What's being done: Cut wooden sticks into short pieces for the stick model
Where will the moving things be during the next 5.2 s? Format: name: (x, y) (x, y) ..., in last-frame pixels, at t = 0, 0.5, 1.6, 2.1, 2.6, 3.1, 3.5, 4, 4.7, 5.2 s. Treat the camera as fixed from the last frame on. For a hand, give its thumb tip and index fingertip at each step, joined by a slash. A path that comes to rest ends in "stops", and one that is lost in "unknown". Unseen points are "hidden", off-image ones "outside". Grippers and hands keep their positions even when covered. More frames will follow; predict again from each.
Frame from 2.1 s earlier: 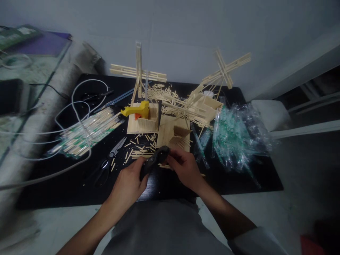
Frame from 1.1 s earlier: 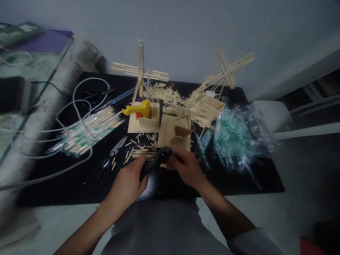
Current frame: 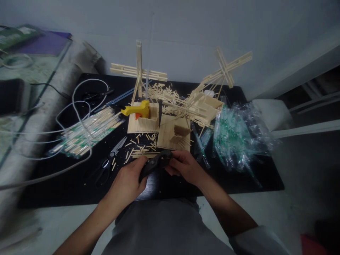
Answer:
black cutting pliers: (155, 162) (153, 160) (145, 154) (134, 160) (111, 154) (73, 154) (80, 153) (73, 156) (78, 155) (120, 154)
wooden measuring template stick: hidden hidden (177, 168) (177, 168) (177, 168) (171, 166) (169, 170) (169, 169) (167, 170) (165, 173)
thin wooden stick: hidden hidden (155, 156) (172, 182) (149, 165) (125, 162) (131, 162) (130, 160) (133, 162) (148, 165)
left hand: (143, 174)/(148, 168) (143, 172)/(147, 167) (151, 165)/(146, 172) (143, 169)/(147, 173) (133, 164)/(131, 163) (107, 155)/(102, 158) (112, 153)/(107, 156) (110, 155)/(106, 158) (111, 154)/(106, 158) (137, 156)/(131, 162)
right hand: (165, 158)/(167, 169) (162, 156)/(163, 162) (160, 156)/(159, 159) (177, 154)/(179, 153) (174, 165)/(178, 168) (170, 167)/(166, 164) (169, 169)/(164, 167) (168, 168)/(163, 166) (167, 170)/(163, 169) (162, 176)/(165, 173)

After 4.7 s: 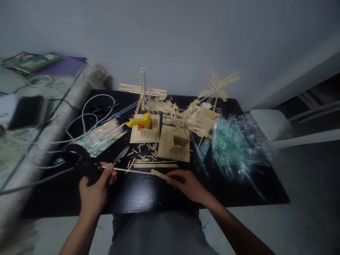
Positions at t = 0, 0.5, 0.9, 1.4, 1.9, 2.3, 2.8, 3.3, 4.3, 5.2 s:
black cutting pliers: (85, 164) (123, 163) (124, 167) (126, 164) (126, 165) (125, 166) (128, 165) stops
wooden measuring template stick: (166, 178) (164, 181) (164, 180) (167, 182) (166, 182) (166, 181) (166, 181) (166, 181) (167, 181) (173, 181)
thin wooden stick: (135, 171) (149, 174) (149, 174) (151, 172) (150, 173) (150, 172) (152, 172) (152, 170) (153, 169) (158, 163)
left hand: (114, 163)/(109, 167) (138, 165)/(133, 171) (139, 167)/(135, 178) (140, 169)/(138, 175) (139, 169)/(138, 175) (140, 169)/(138, 176) (141, 168)/(140, 174) stops
right hand: (167, 180)/(164, 179) (163, 185)/(165, 183) (162, 183)/(166, 184) (161, 183)/(164, 185) (161, 184)/(164, 186) (161, 183)/(166, 186) (162, 182)/(166, 185) (161, 182)/(164, 184) (161, 180)/(165, 182) (162, 168)/(164, 180)

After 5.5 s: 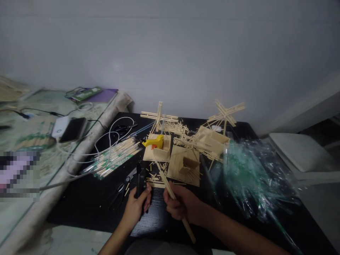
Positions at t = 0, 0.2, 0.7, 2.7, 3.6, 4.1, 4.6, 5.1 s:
black cutting pliers: (141, 180) (140, 179) (140, 179) hidden (152, 189) (159, 192) stops
wooden measuring template stick: (176, 204) (167, 193) (182, 183) (174, 177) (180, 190) (179, 188) stops
thin wooden stick: (168, 187) (160, 170) (177, 153) (172, 154) (167, 175) stops
right hand: (169, 181)/(168, 199) (162, 168)/(167, 188) (177, 150)/(186, 172) (173, 156)/(173, 170) (173, 187)/(167, 185) (175, 189)/(168, 188) (173, 189)/(168, 189) (173, 191)/(170, 191)

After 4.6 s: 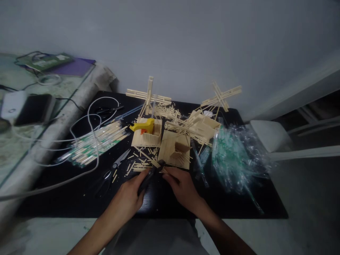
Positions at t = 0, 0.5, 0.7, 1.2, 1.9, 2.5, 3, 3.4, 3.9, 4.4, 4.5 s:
black cutting pliers: (149, 178) (151, 178) (153, 177) (136, 165) (137, 186) (143, 189) (136, 161) (128, 160) (122, 167) (106, 170) (107, 169)
wooden measuring template stick: (168, 174) (168, 174) (169, 174) (177, 175) (171, 181) (171, 181) (171, 181) (171, 181) (171, 181) (169, 181) (167, 181)
thin wooden stick: (154, 162) (155, 162) (156, 162) (129, 147) (153, 176) (158, 167) (151, 188) (148, 181) (147, 183) (137, 177) (137, 176)
short wooden stick piece: hidden hidden hidden hidden hidden (166, 197) (163, 211) (174, 194) (185, 159) hidden hidden
left hand: (143, 186)/(152, 168) (146, 187)/(154, 168) (150, 186)/(157, 167) (137, 173)/(139, 156) (140, 187)/(132, 194) (145, 191)/(135, 200) (148, 172)/(145, 175) (140, 168)/(134, 180) (138, 172)/(131, 185) (124, 171)/(121, 180) (123, 170)/(121, 181)
right hand: (164, 174)/(158, 174) (164, 176)/(161, 175) (162, 174)/(164, 178) (164, 171)/(170, 180) (166, 195)/(155, 174) (163, 199)/(152, 180) (161, 214)/(147, 206) (171, 193)/(164, 182) (186, 159)/(185, 161) (163, 180)/(159, 179) (162, 181)/(158, 179)

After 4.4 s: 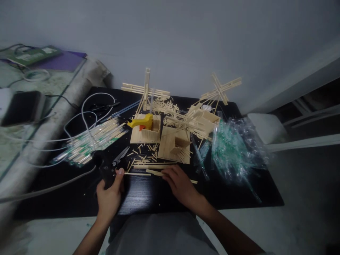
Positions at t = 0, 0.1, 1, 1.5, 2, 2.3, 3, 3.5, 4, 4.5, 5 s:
black cutting pliers: (105, 169) (106, 167) (111, 168) (132, 167) (131, 166) (137, 167) (132, 166) (135, 171) (147, 173) stops
wooden measuring template stick: (170, 176) (168, 177) (164, 177) (162, 179) (162, 179) (163, 179) (165, 177) (168, 170) stops
thin wooden stick: (137, 174) (137, 173) (141, 172) (149, 174) (148, 171) (149, 171) (152, 170) (159, 162) stops
left hand: (123, 169)/(122, 177) (123, 168)/(122, 178) (127, 167)/(124, 171) (142, 171)/(139, 179) (144, 169)/(140, 179) (147, 172)/(145, 177) (145, 168)/(140, 177) (139, 174)/(136, 164) (148, 179)/(151, 163) (147, 181)/(150, 164) (139, 182)/(149, 164)
right hand: (164, 176)/(160, 174) (163, 177)/(159, 175) (163, 177)/(161, 176) (158, 180)/(157, 179) (158, 179)/(158, 178) (157, 178)/(157, 177) (160, 177)/(161, 176) (166, 170)/(164, 168) (164, 170)/(161, 169) (165, 170)/(161, 168) (164, 171)/(162, 171)

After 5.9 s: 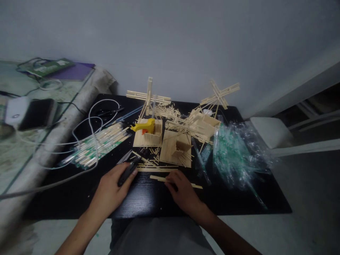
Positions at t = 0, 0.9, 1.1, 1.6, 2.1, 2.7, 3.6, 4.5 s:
black cutting pliers: (130, 169) (146, 188) (143, 184) (137, 173) (137, 171) (136, 171) (135, 172) (129, 173)
thin wooden stick: (163, 174) (170, 191) (180, 184) (184, 166) (187, 151) (183, 153) hidden hidden
left hand: (135, 172)/(133, 169) (151, 187)/(145, 195) (148, 183)/(141, 198) (133, 173)/(139, 191) (133, 174)/(139, 191) (132, 174)/(138, 191) (131, 173)/(138, 191) (124, 174)/(137, 187)
right hand: (168, 182)/(166, 183) (163, 197)/(155, 178) (173, 183)/(167, 171) (174, 168)/(164, 170) (193, 155)/(196, 156) (187, 157)/(186, 156) (161, 165)/(162, 163) (172, 169)/(169, 172)

